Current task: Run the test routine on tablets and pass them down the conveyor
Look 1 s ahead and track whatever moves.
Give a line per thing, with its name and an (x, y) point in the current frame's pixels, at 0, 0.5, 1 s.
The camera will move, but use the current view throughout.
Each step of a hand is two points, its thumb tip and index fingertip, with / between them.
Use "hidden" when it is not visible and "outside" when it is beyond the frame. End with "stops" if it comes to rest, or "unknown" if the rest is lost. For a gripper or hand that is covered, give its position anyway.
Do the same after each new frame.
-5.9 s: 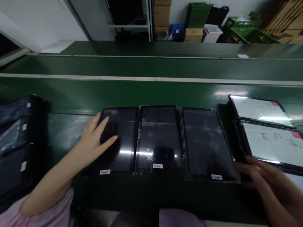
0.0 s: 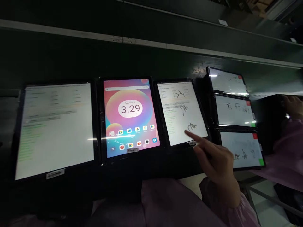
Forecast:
black tablet with barcode sticker: (57, 130) (57, 130) (32, 127)
right hand: (195, 143)/(184, 138) (188, 151)/(184, 163) (99, 176)/(119, 177)

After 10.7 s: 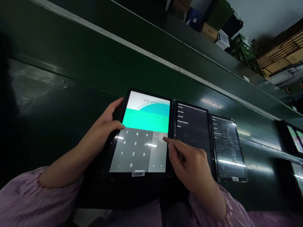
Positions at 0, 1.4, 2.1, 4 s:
black tablet with barcode sticker: (143, 132) (143, 131) (142, 132) (156, 137)
left hand: (125, 121)/(124, 98) (128, 128)/(123, 97) (124, 126)/(124, 98) (133, 104)/(126, 106)
right hand: (174, 142)/(163, 143) (160, 134)/(150, 142) (164, 130)/(156, 128) (231, 163)/(215, 160)

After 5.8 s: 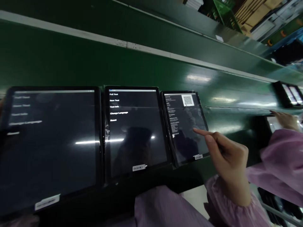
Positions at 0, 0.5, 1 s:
black tablet with barcode sticker: (51, 146) (55, 146) (58, 146)
right hand: (203, 133)/(202, 149) (181, 106)/(187, 121) (145, 103)/(142, 108)

